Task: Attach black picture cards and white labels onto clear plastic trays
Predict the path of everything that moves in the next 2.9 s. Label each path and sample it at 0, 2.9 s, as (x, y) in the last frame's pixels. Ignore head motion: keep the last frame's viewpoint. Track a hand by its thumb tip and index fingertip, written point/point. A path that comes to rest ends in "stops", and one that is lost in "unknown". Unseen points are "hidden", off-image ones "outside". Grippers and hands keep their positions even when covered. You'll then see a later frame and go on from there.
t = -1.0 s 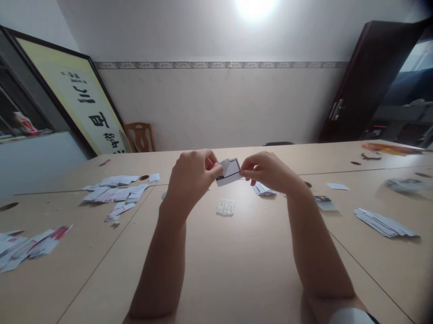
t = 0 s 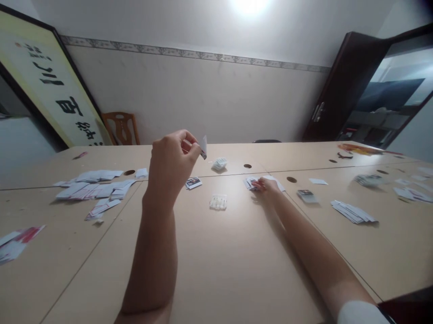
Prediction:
black picture sticker: (204, 148) (217, 164)
white sticker backing paper: (252, 182) (264, 181)
left hand: (197, 147)/(199, 150) (214, 162)/(214, 164)
right hand: (257, 181)/(258, 180) (264, 146)/(263, 153)

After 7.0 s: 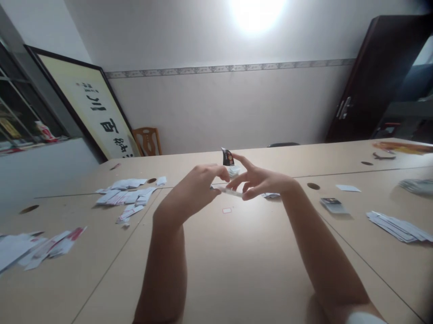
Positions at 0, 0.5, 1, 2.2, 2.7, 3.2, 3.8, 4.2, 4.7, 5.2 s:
black picture sticker: (228, 157) (234, 151) (239, 153) (249, 149) (245, 157) (246, 163) (241, 155) (239, 154) (240, 157) (240, 152)
clear plastic tray: (229, 189) (233, 185) (226, 176) (233, 169) (229, 169) (229, 168) stops
left hand: (217, 189)/(227, 188) (223, 181)/(228, 183) (231, 175)/(231, 165) (239, 174)/(228, 171) (228, 165)/(230, 170) (226, 168)/(227, 171) (221, 157)/(223, 155) (231, 163)/(229, 162) (228, 163)/(227, 167) (231, 160)/(228, 157)
right hand: (245, 200)/(229, 153) (245, 185)/(234, 151) (230, 170)/(238, 151) (235, 159)/(249, 150) (232, 159)/(246, 155) (231, 160)/(246, 160) (240, 158)/(242, 158) (237, 158)/(239, 158) (234, 159)/(240, 161) (240, 157)/(240, 157)

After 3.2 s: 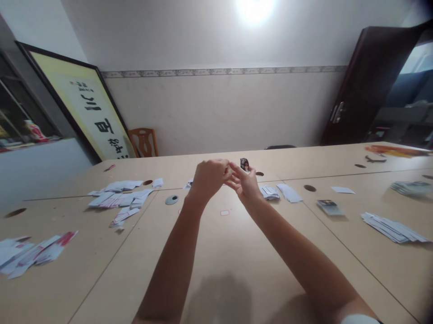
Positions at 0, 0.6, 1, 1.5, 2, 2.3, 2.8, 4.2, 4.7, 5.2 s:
black picture sticker: (244, 165) (239, 157) (238, 156) (239, 159) (239, 153) (238, 150) (252, 149) (245, 171) (244, 177) (244, 178)
clear plastic tray: (228, 170) (228, 169) (229, 166) (230, 166) (229, 167) (226, 169) (225, 169) (234, 181) (235, 187) (235, 188)
left hand: (225, 169)/(226, 172) (220, 159)/(221, 157) (229, 165)/(228, 163) (226, 165)/(226, 169) (230, 162)/(226, 159) (226, 166)/(222, 154) (228, 167)/(224, 156) (236, 179)/(226, 168) (236, 191)/(229, 172) (230, 177)/(227, 172)
right hand: (230, 162)/(244, 162) (239, 160)/(241, 160) (236, 159)/(238, 160) (233, 161)/(239, 162) (239, 158)/(239, 159) (238, 158)/(240, 152) (253, 146)/(255, 147) (235, 173)/(239, 169) (233, 174)/(244, 176) (238, 171)/(246, 175)

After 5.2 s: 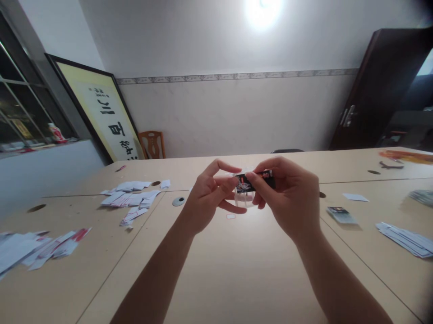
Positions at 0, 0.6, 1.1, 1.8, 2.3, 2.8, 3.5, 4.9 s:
black picture sticker: (254, 181) (254, 181) (254, 181) (254, 181) (254, 181) (251, 180) (239, 178) (237, 177)
clear plastic tray: (245, 191) (244, 191) (244, 191) (245, 191) (244, 191) (242, 190) (236, 187) (237, 188)
left hand: (241, 179)/(237, 174) (241, 178)/(237, 175) (241, 178)/(237, 175) (241, 178)/(237, 176) (241, 177)/(236, 177) (240, 176)/(234, 176) (235, 174)/(230, 177) (230, 172)/(222, 172)
right hand: (248, 174)/(256, 178) (247, 174)/(255, 179) (247, 174)/(255, 179) (247, 174)/(255, 178) (246, 174)/(254, 178) (244, 173)/(252, 177) (245, 176)/(243, 179) (247, 173)/(256, 185)

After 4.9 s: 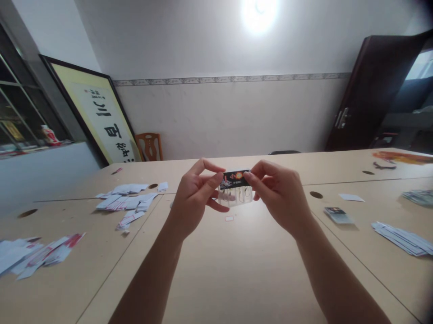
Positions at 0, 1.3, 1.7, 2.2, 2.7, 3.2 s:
black picture sticker: (235, 179) (233, 178) (232, 178) (227, 170) (231, 171) (225, 163)
clear plastic tray: (235, 190) (234, 189) (232, 187) (230, 180) (233, 181) (226, 171)
left hand: (228, 174)/(221, 174) (228, 174)/(220, 175) (228, 172)/(221, 175) (226, 175)/(215, 167) (227, 182)/(220, 167) (230, 176)/(216, 162)
right hand: (245, 175)/(255, 187) (243, 174)/(252, 187) (242, 173)/(251, 180) (242, 178)/(245, 185) (243, 175)/(248, 185) (225, 186)/(234, 163)

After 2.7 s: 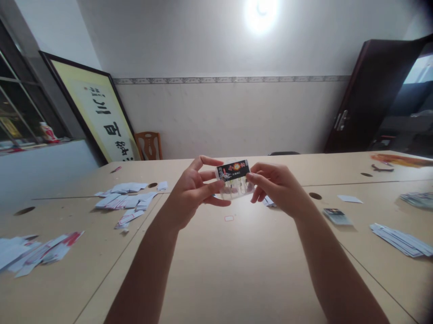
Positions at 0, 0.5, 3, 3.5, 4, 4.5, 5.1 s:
black picture sticker: (233, 171) (227, 162) hidden hidden hidden hidden hidden
clear plastic tray: (235, 181) (228, 171) (197, 187) stops
right hand: (245, 175)/(250, 185) (227, 185)/(236, 163) (217, 201)/(211, 194) (213, 198)/(221, 195) (217, 202)/(219, 197) (237, 185)/(236, 180) (243, 180)/(238, 181)

